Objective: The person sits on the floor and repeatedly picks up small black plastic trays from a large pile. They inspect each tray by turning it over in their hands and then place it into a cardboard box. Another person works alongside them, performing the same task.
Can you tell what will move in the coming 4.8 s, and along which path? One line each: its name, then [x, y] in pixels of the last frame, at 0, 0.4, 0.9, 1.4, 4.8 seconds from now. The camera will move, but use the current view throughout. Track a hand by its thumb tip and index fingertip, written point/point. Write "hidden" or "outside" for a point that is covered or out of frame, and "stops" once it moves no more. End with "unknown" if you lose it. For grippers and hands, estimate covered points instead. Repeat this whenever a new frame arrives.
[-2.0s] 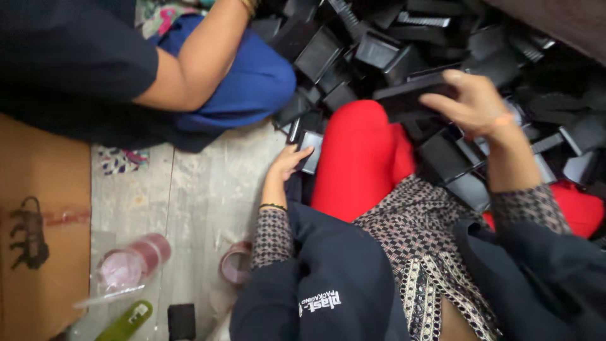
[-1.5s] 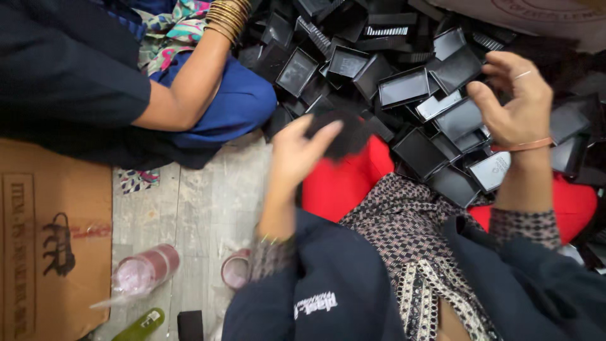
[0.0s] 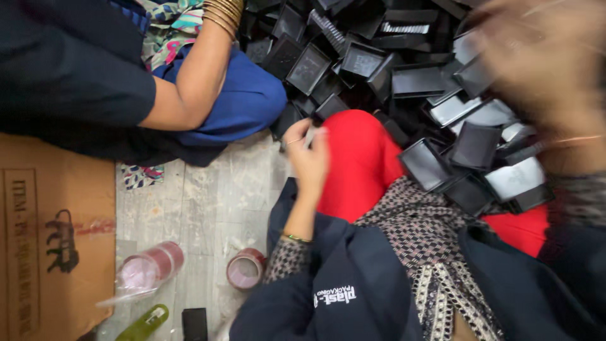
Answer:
black plastic tray: [287, 121] [293, 120] [291, 147] [542, 125] hidden
black plastic tray: hidden hidden hidden [467, 144] [449, 152]
left hand: [327, 134]/[315, 127] [272, 128]/[273, 131] [291, 151]/[293, 148] [473, 92]/[468, 68] unknown

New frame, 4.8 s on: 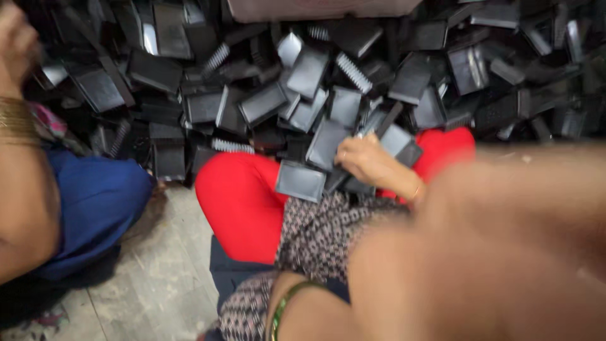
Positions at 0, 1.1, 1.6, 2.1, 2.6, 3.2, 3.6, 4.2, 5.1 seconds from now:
black plastic tray: hidden [283, 190] [297, 158] [300, 158] hidden hidden hidden hidden hidden
black plastic tray: [329, 144] [295, 105] [307, 140] [302, 149] hidden hidden hidden hidden hidden
black plastic tray: hidden hidden hidden hidden hidden [260, 145] [284, 165] [289, 151] [303, 167]
black plastic tray: [308, 71] [308, 71] [308, 71] [308, 71] [308, 71] [309, 68] [279, 126] [306, 146] [320, 171]
right hand: [347, 166]/[342, 164] [308, 123]/[312, 100] [316, 161]/[315, 129] [318, 181]/[321, 152] outside [292, 106]/[298, 81] [317, 128]/[306, 111] [310, 174]/[310, 139] [320, 202]/[319, 168]

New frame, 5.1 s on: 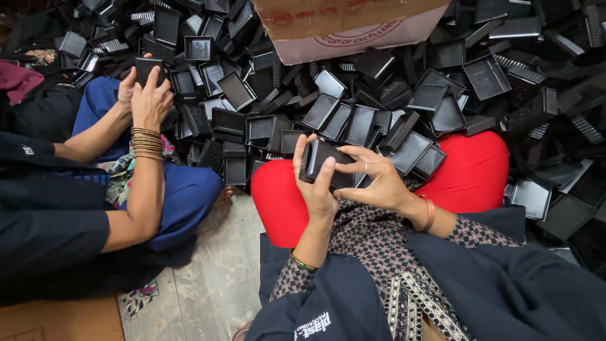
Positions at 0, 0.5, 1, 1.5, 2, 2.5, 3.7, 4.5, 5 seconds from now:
black plastic tray: [331, 164] [332, 170] [329, 172] [349, 167] [344, 172] [334, 171] hidden hidden hidden
black plastic tray: [313, 173] [313, 173] [313, 173] [313, 173] [313, 173] [313, 173] [313, 173] [310, 175] [336, 168]
black plastic tray: [360, 125] [360, 125] [360, 125] [360, 125] [360, 125] [360, 125] [360, 125] [360, 130] [343, 158]
left hand: [326, 161]/[305, 136] [336, 166]/[310, 135] [280, 185]/[305, 134] [279, 170]/[307, 130] [292, 172]/[318, 139] [341, 168]/[316, 143] [298, 164]/[289, 150] [291, 162]/[296, 145] [331, 154]/[332, 142]
right hand: [340, 197]/[335, 166] [340, 201]/[339, 170] [352, 184]/[354, 154] [353, 196]/[348, 155] [348, 198]/[345, 164] [347, 202]/[339, 171] [403, 23]/[406, 22] [359, 123]/[373, 101] [351, 192]/[351, 159]

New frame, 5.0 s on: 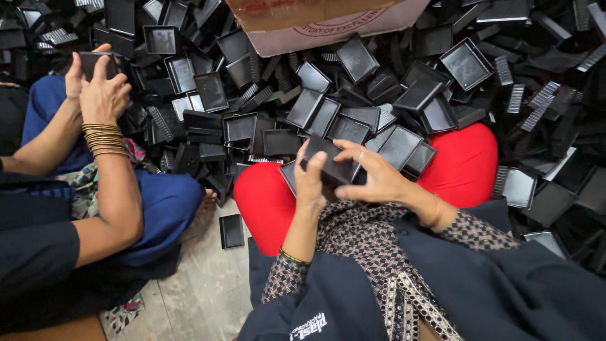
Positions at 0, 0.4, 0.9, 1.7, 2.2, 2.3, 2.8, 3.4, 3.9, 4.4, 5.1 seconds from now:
black plastic tray: [342, 171] [342, 171] [342, 171] [342, 171] [300, 190] [275, 193] [314, 210] [311, 182] [309, 180] hidden hidden
black plastic tray: [291, 176] [291, 176] [291, 176] [291, 176] [291, 176] [293, 176] [311, 174] [319, 176] [316, 178] hidden hidden
black plastic tray: [232, 231] [232, 231] [232, 231] [232, 231] [232, 231] [232, 231] [232, 231] [232, 231] [232, 231] [232, 231] [217, 232]
left hand: [319, 154]/[318, 139] [282, 158]/[304, 133] [323, 164]/[302, 139] [260, 176]/[259, 166] [311, 188]/[273, 164] [278, 187]/[246, 170] [292, 175]/[300, 165] [268, 160]/[296, 141] [311, 166]/[296, 143] [227, 196]/[220, 189] [221, 228]/[208, 234]
right hand: [341, 194]/[340, 160] [332, 186]/[332, 158] [335, 195]/[333, 163] [346, 38]/[347, 38] [324, 194]/[320, 189] [306, 181]/[305, 177] [328, 161]/[313, 146] [326, 195]/[320, 162] [330, 182]/[318, 166] [358, 40]/[359, 29] [339, 188]/[342, 185]

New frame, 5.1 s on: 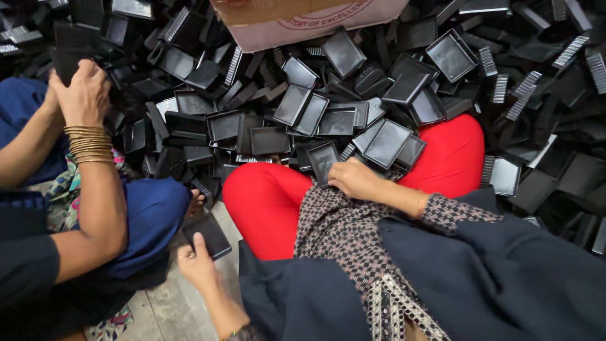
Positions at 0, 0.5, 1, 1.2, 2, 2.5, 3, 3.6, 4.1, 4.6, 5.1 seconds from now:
black plastic tray: [206, 237] [368, 256] [327, 180] [326, 181] [329, 169] [318, 165] hidden hidden hidden hidden hidden
black plastic tray: hidden [337, 81] [341, 148] [339, 155] [333, 165] [324, 163] hidden hidden hidden hidden hidden
black plastic tray: hidden hidden hidden hidden hidden hidden hidden [304, 176] [286, 200] [311, 168] [300, 169]
black plastic tray: [293, 104] [293, 104] [293, 104] [293, 104] [293, 104] [293, 104] [293, 104] [293, 104] [292, 115] [318, 159] [303, 165]
left hand: [210, 233]/[196, 240] [345, 282]/[362, 237] [305, 155]/[326, 145] [289, 150]/[316, 142] [296, 158]/[307, 139] [320, 158]/[300, 137] [289, 139]/[282, 121] [299, 166]/[291, 153] [247, 186]/[274, 171] [268, 155]/[292, 136] [301, 158]/[285, 137]
right hand: [330, 185]/[333, 182] [337, 86]/[342, 75] [340, 170]/[344, 150] [340, 176]/[336, 151] [333, 185]/[330, 161] [335, 184]/[332, 156] [343, 56]/[351, 42] [326, 195]/[318, 181] [315, 117]/[296, 105] [325, 182]/[322, 154] [322, 174]/[314, 159]

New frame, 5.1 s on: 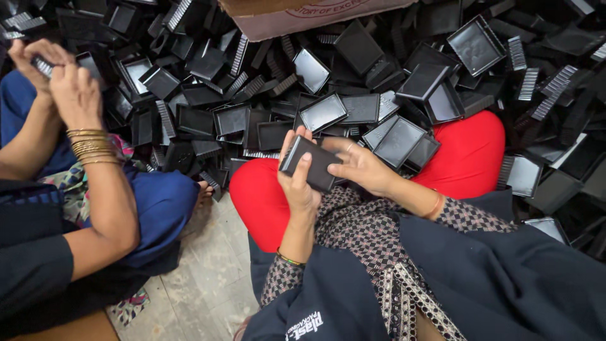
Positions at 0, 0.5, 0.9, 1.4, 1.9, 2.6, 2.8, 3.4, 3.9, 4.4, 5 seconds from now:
black plastic case: hidden hidden [332, 78] [310, 73] hidden hidden hidden hidden hidden hidden hidden
black plastic tray: [323, 113] [323, 113] [319, 116] [325, 112] [323, 112] [295, 176] [317, 186] [310, 158] [319, 164] hidden hidden
black plastic tray: hidden hidden hidden hidden hidden [289, 110] [305, 146] [317, 153] [319, 158] hidden hidden
black plastic tray: hidden hidden hidden hidden hidden [356, 108] [356, 108] [356, 108] [356, 108] [356, 108] [327, 158]
left hand: [309, 156]/[293, 132] [267, 159]/[267, 145] [290, 155]/[291, 148] [296, 154]/[294, 148] [293, 151]/[295, 147] [280, 160]/[275, 162] [291, 153]/[303, 153] [267, 139]/[287, 118] [278, 129]/[296, 145] [259, 135]/[274, 124] [286, 145]/[309, 121]
right hand: [331, 171]/[322, 155] [329, 38]/[333, 19] [334, 127]/[330, 109] [313, 94]/[308, 55] [326, 93]/[323, 74] [296, 131]/[293, 121] [321, 140]/[318, 129] [322, 173]/[318, 146] [330, 174]/[326, 149] [338, 49]/[338, 16] [340, 141]/[328, 144]

